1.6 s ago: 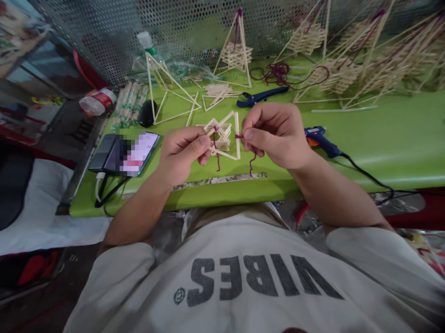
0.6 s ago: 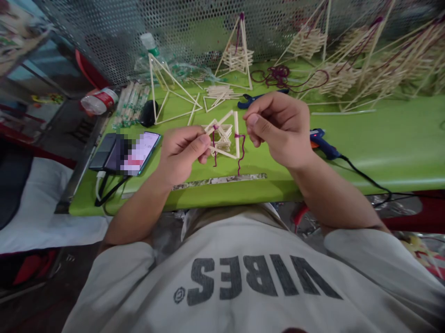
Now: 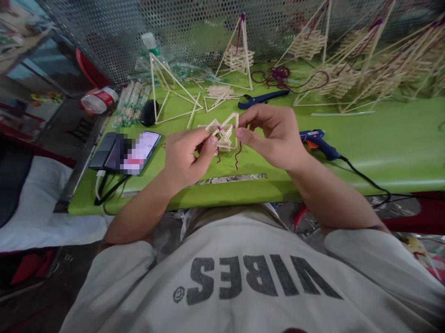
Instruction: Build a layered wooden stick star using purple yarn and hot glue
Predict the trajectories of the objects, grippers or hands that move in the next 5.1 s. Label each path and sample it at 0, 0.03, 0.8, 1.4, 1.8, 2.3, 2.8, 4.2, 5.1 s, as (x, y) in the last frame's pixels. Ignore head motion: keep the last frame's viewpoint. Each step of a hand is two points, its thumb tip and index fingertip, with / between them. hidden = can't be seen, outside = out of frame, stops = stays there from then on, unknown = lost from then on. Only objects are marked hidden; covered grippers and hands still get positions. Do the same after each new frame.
left hand: (219, 139)/(203, 155) (219, 139)/(203, 155) (217, 137)/(205, 155) (221, 143)/(204, 158) (223, 148)/(210, 159) (221, 141)/(206, 158) (223, 140)/(205, 158) (220, 138)/(209, 158) (221, 137)/(211, 157)
right hand: (232, 134)/(238, 134) (231, 134)/(239, 134) (233, 139)/(234, 135) (244, 126)/(242, 137) (240, 132)/(244, 138) (240, 127)/(247, 137) (245, 128)/(245, 141) (250, 126)/(233, 123) (246, 130)/(232, 121)

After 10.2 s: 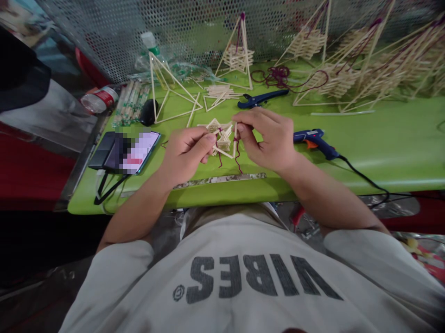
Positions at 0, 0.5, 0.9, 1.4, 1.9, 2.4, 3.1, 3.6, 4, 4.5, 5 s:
small wooden stick triangle with purple yarn ties: (226, 139) (227, 139) (228, 140) (228, 137) (225, 134) (227, 133) (226, 136) (221, 141) (230, 161) (207, 129) (206, 121)
left hand: (217, 135)/(211, 157) (217, 134)/(210, 156) (218, 133)/(211, 156) (218, 134)/(211, 155) (215, 125)/(206, 146) (218, 128)/(211, 146) (216, 129)/(221, 125) (216, 129)/(212, 140) (222, 160)/(222, 163) (196, 116)/(199, 134) (187, 101)/(196, 118)
right hand: (246, 126)/(230, 124) (245, 130)/(231, 124) (247, 126)/(233, 125) (244, 124)/(233, 122) (254, 122)/(241, 112) (242, 127)/(239, 141) (235, 142)/(235, 146) (237, 140)/(232, 145) (240, 161)/(237, 165) (235, 130)/(224, 139) (213, 142)/(211, 162)

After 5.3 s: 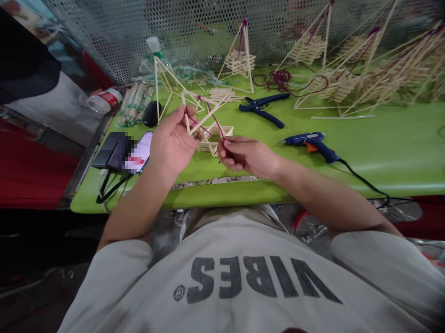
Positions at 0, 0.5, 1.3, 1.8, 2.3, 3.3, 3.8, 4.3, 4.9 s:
small wooden stick triangle with purple yarn ties: (198, 110) (193, 112) (249, 154) (231, 170) (226, 163) (226, 134) (222, 127) (220, 138) (223, 144)
short piece of purple yarn: (170, 143) (170, 143) (170, 143) (170, 143) (180, 146) (214, 156) (210, 157) (203, 156) (216, 145)
left hand: (179, 101)/(188, 113) (175, 96)/(189, 122) (220, 151)/(224, 152) (175, 132)/(176, 129) unknown
right hand: (219, 142)/(224, 156) (221, 141)/(223, 153) (267, 99)/(265, 128) (244, 131)/(262, 145) (245, 125)/(253, 143) (272, 93)/(258, 118) (226, 141)/(230, 131) (224, 149)/(225, 148) (230, 145)/(230, 146)

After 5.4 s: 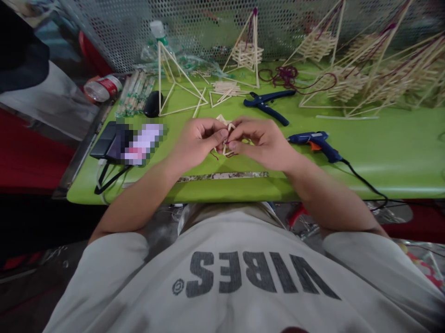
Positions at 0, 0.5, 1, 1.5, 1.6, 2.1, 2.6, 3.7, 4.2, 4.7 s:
small wooden stick triangle with purple yarn ties: (227, 141) (229, 145) (232, 147) (231, 148) (233, 148) (229, 143) (225, 157) (225, 147) (229, 143) (232, 142)
left hand: (236, 134)/(227, 141) (224, 136)/(224, 135) (240, 143)/(221, 149) (232, 136)/(220, 143) (235, 134)/(223, 139) (240, 137)/(225, 135) (229, 143)/(226, 144) (224, 144)/(215, 151) (235, 148)/(221, 140) (235, 146)/(229, 141)
right hand: (226, 150)/(228, 151) (229, 137)/(233, 142) (231, 138)/(237, 141) (229, 146)/(233, 149) (230, 143)/(233, 146) (234, 138)/(237, 142) (234, 138)/(238, 144) (234, 146)/(233, 147) (236, 147)/(233, 149) (235, 138)/(230, 140)

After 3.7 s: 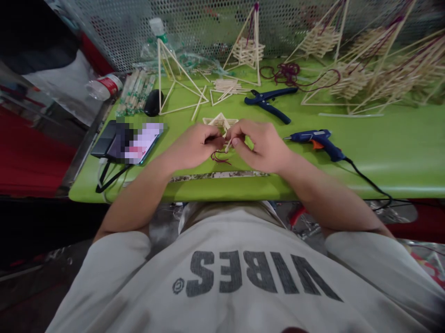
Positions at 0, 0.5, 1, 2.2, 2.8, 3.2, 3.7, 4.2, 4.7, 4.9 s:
small wooden stick triangle with purple yarn ties: (226, 145) (229, 141) (233, 140) (240, 146) (243, 149) (244, 149) (243, 144) (243, 142) (245, 141) (244, 134)
short piece of purple yarn: (227, 142) (229, 138) (227, 135) (228, 133) (231, 140) stops
left hand: (224, 142)/(216, 150) (235, 146)/(221, 138) (236, 144)/(229, 139) (228, 135)/(224, 140) (227, 139)/(229, 140) (232, 142)/(234, 140) (235, 137)/(227, 142) (235, 140)/(227, 143) (233, 135)/(230, 139) (235, 136)/(228, 143)
right hand: (235, 144)/(233, 146) (236, 146)/(234, 147) (235, 136)/(231, 138) (232, 140)/(233, 142) (228, 146)/(234, 147) (228, 144)/(234, 145) (235, 140)/(233, 141) (233, 139)/(228, 140) (234, 133)/(236, 137) (236, 130)/(236, 125)

